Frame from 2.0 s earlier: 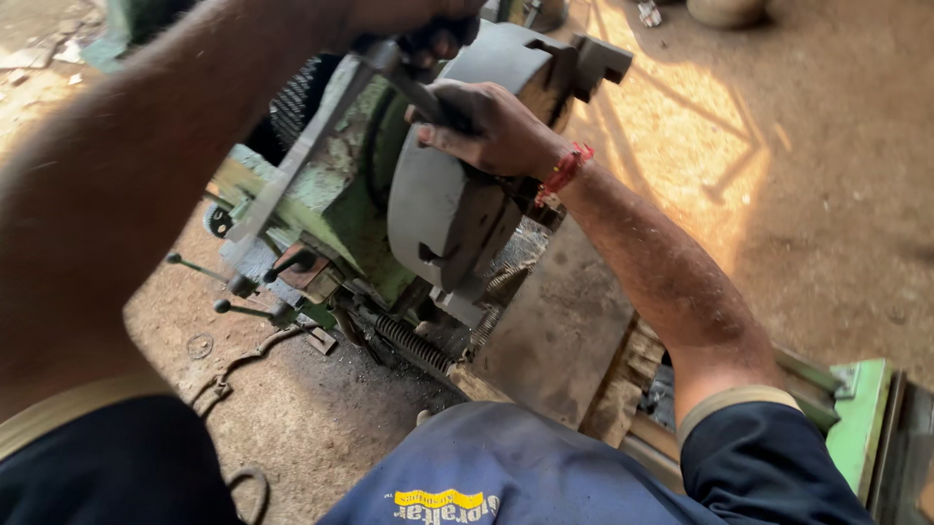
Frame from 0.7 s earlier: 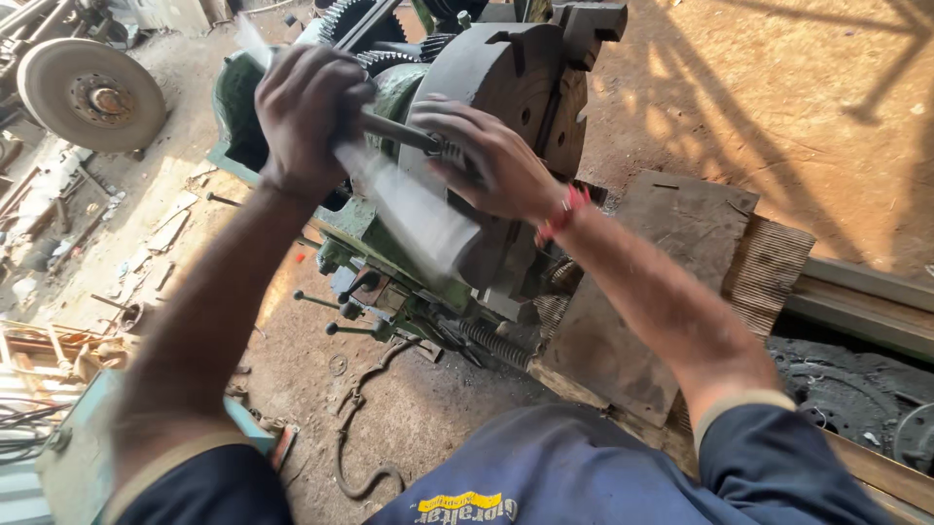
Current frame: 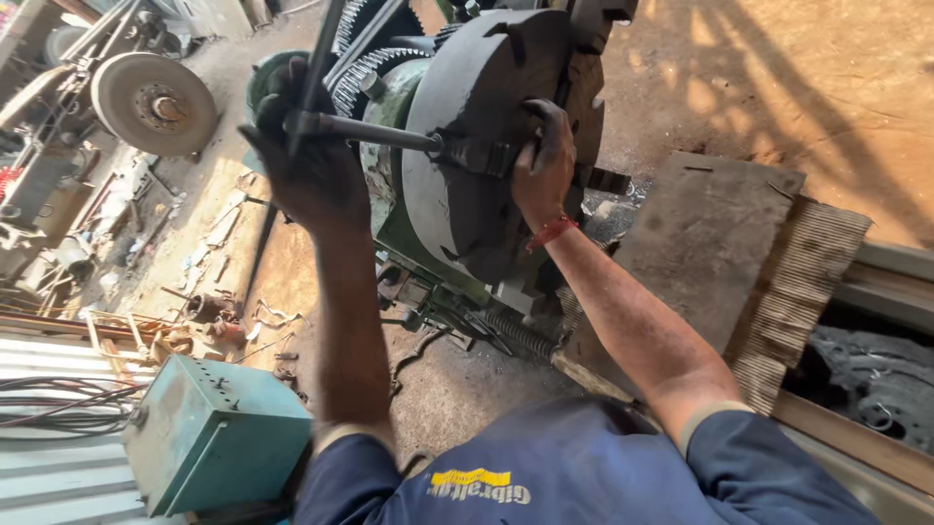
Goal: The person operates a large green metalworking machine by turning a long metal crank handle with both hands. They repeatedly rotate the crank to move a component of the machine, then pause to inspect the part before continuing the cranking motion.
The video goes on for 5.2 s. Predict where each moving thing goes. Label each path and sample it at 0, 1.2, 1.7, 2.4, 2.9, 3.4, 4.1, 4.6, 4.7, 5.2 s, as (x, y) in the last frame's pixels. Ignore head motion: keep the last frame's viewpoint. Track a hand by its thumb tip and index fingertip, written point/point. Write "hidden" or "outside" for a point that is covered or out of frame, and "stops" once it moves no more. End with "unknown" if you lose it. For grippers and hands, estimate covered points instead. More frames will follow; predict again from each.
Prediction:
T-handle steel chuck key: (309, 124) (290, 136) (277, 158) (323, 92) (367, 20) (357, 26) (336, 0) (305, 12) (309, 14) (344, 18)
stepped steel chuck jaw: (482, 156) (476, 163) (477, 168) (505, 152) (526, 129) (532, 129) stops
left hand: (348, 129)/(349, 117) (232, 98)/(250, 124) (236, 152)/(283, 167) (321, 45)/(305, 62) outside outside outside outside outside outside
right hand: (536, 143)/(532, 106) (526, 152)/(525, 120) (522, 161)/(514, 132) (534, 154)/(524, 132) (541, 150)/(532, 126) (544, 153)/(536, 126) (541, 157)/(536, 127) (537, 159)/(533, 131) stops

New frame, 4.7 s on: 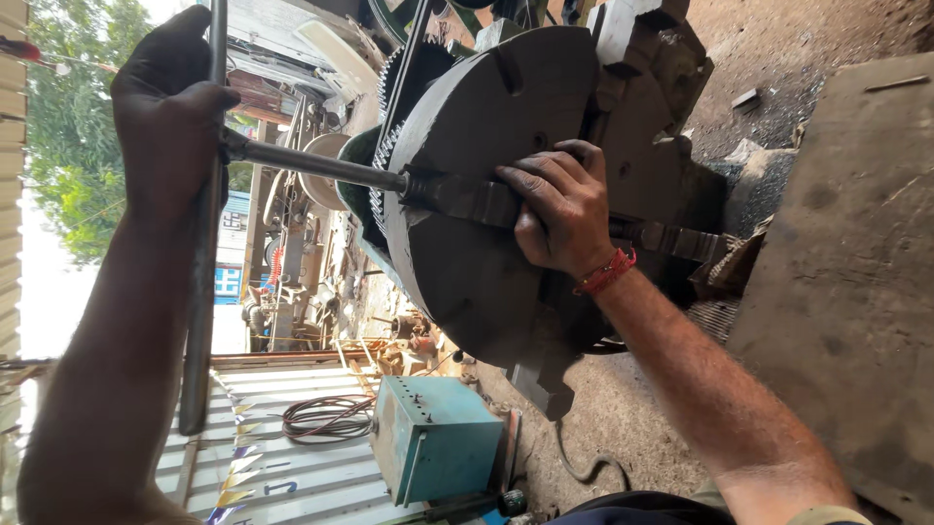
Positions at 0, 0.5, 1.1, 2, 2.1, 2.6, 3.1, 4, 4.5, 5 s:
T-handle steel chuck key: (233, 146) (238, 149) (223, 150) (218, 278) (220, 342) (363, 438) (432, 451) (437, 502) (440, 513) (436, 512)
round grey lathe chuck: (537, 197) (537, 197) (537, 197) (466, 236) (425, 227) (373, 289) (282, 460) stops
stepped steel chuck jaw: (639, 25) (639, 25) (639, 25) (510, 19) outside (289, 170) (218, 261) hidden hidden hidden
stepped steel chuck jaw: (479, 200) (473, 201) (472, 203) (419, 265) (395, 282) (436, 342) (448, 398) stops
left hand: (221, 97)/(202, 27) (248, 87)/(237, 25) (225, 87)/(217, 35) (163, 227)/(186, 230) (172, 306)/(193, 313) (360, 431)/(367, 427) (426, 439)/(436, 435) (427, 483)/(441, 483) (428, 506)/(444, 501) (424, 507)/(441, 502)
right hand: (521, 204)/(503, 169) (522, 207)/(506, 174) (522, 211)/(502, 175) (505, 181)/(501, 154) (494, 198)/(487, 167) (449, 270)/(460, 252) (357, 485)/(351, 378) outside/(541, 520) outside outside

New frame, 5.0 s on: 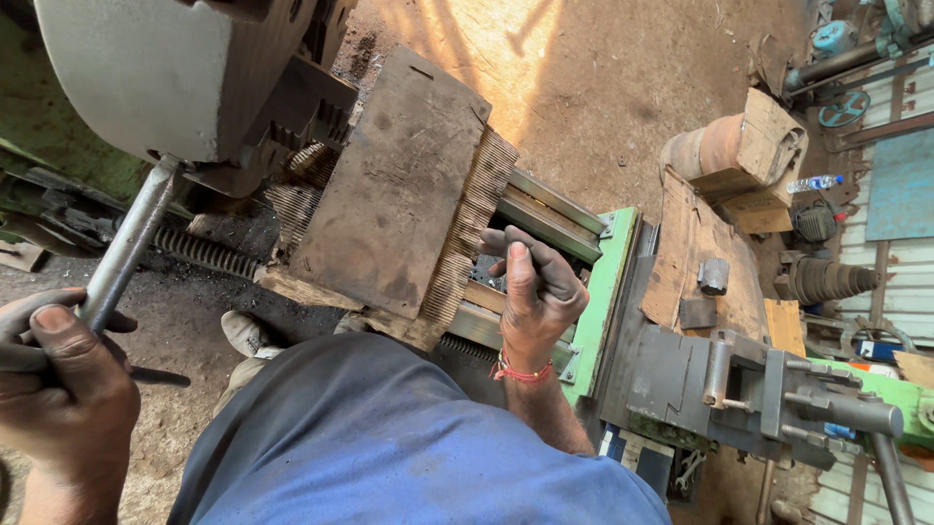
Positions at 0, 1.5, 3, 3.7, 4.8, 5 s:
T-handle steel chuck key: (85, 328) (88, 329) (111, 324) (113, 335) outside hidden
left hand: (60, 321)/(85, 316) (69, 323)/(84, 316) (94, 307)/(97, 305) (98, 319)/(102, 319) outside unknown
right hand: (519, 245)/(512, 228) (548, 266)/(516, 212) (494, 246)/(488, 236) (518, 251)/(489, 226) (396, 29)/outside (396, 36)/outside

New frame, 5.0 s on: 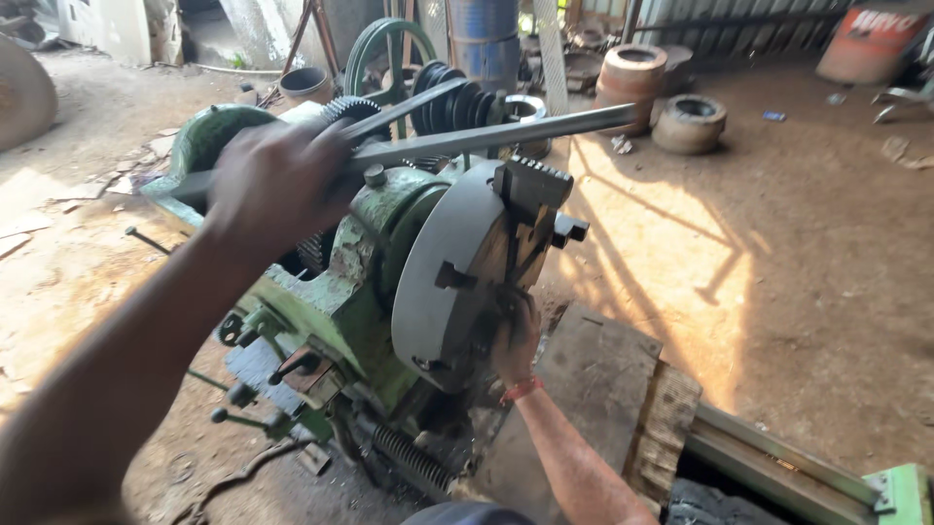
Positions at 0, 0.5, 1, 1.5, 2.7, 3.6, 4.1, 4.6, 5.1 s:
T-handle steel chuck key: (365, 157) (529, 68) (529, 85) (519, 66) (479, 116) (473, 101) (475, 94) (477, 90) (482, 85)
stepped steel chuck jaw: (534, 190) (534, 190) (534, 190) (534, 190) (519, 209) (517, 212) (526, 200) (538, 197) (542, 192)
left hand: (352, 182)/(339, 163) (558, 67)/(554, 57) (564, 73)/(549, 64) (548, 53)/(546, 51) (483, 129)/(454, 120) (424, 110)/(395, 110) (438, 116)/(416, 117) (473, 70)/(450, 85) (482, 58)/(458, 68)
right hand: (507, 315)/(503, 292) (510, 314)/(506, 294) (506, 314)/(503, 297) (508, 314)/(506, 293) (481, 224)/(504, 189) (475, 220)/(490, 197) (490, 212)/(501, 192) (500, 213)/(507, 192) (499, 206)/(508, 189)

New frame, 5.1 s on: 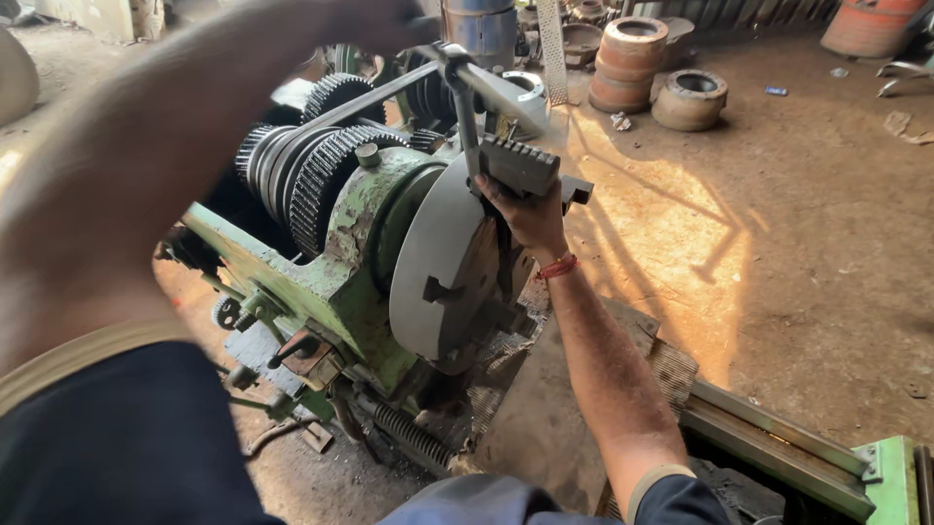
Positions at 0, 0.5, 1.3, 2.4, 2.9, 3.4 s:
T-handle steel chuck key: (455, 64) (459, 70) (469, 97) (480, 104) (460, 135) (438, 172)
stepped steel chuck jaw: (518, 166) (519, 165) (512, 166) (540, 164) (568, 397) (667, 326)
left hand: (453, 37)/(431, 49) (465, 76)/(447, 83) (543, 94)/(508, 104) (519, 86)/(504, 89) unknown
right hand: (478, 183)/(487, 166) (482, 185)/(492, 165) (481, 186)/(492, 162) (513, 184)/(524, 162) (569, 368)/(562, 366) (748, 397)/(700, 348)

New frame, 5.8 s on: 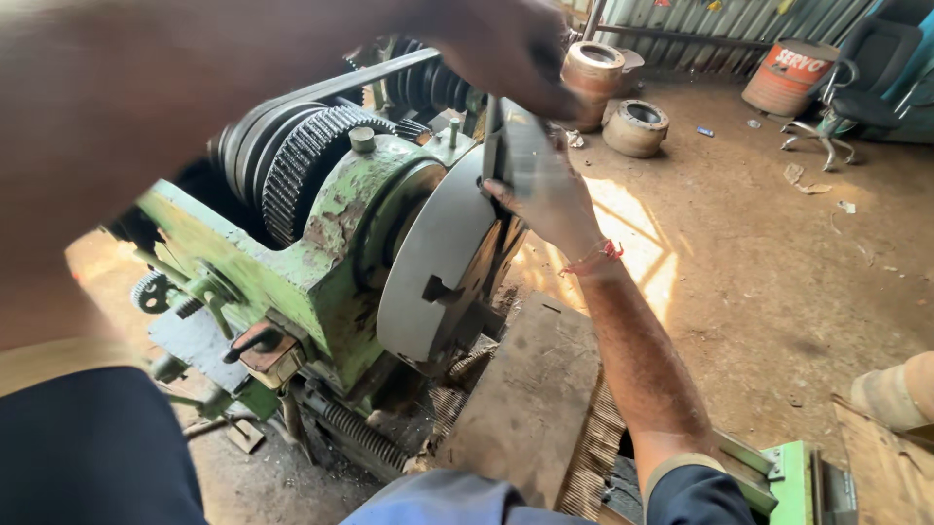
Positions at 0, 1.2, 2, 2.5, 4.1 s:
T-handle steel chuck key: (496, 99) (512, 87) (508, 86) (503, 85) (521, 100)
stepped steel chuck jaw: (528, 153) (523, 163) (523, 178) (522, 182) (525, 190)
left hand: (564, 26)/(507, 43) (549, 96)/(462, 114) (643, 41)/(554, 76) (630, 42)/(561, 74) (640, 98)/(553, 118)
right hand: (485, 188)/(544, 108) (496, 201)/(545, 126) (494, 208)/(536, 134) (509, 191)/(534, 137) (515, 197)/(530, 152)

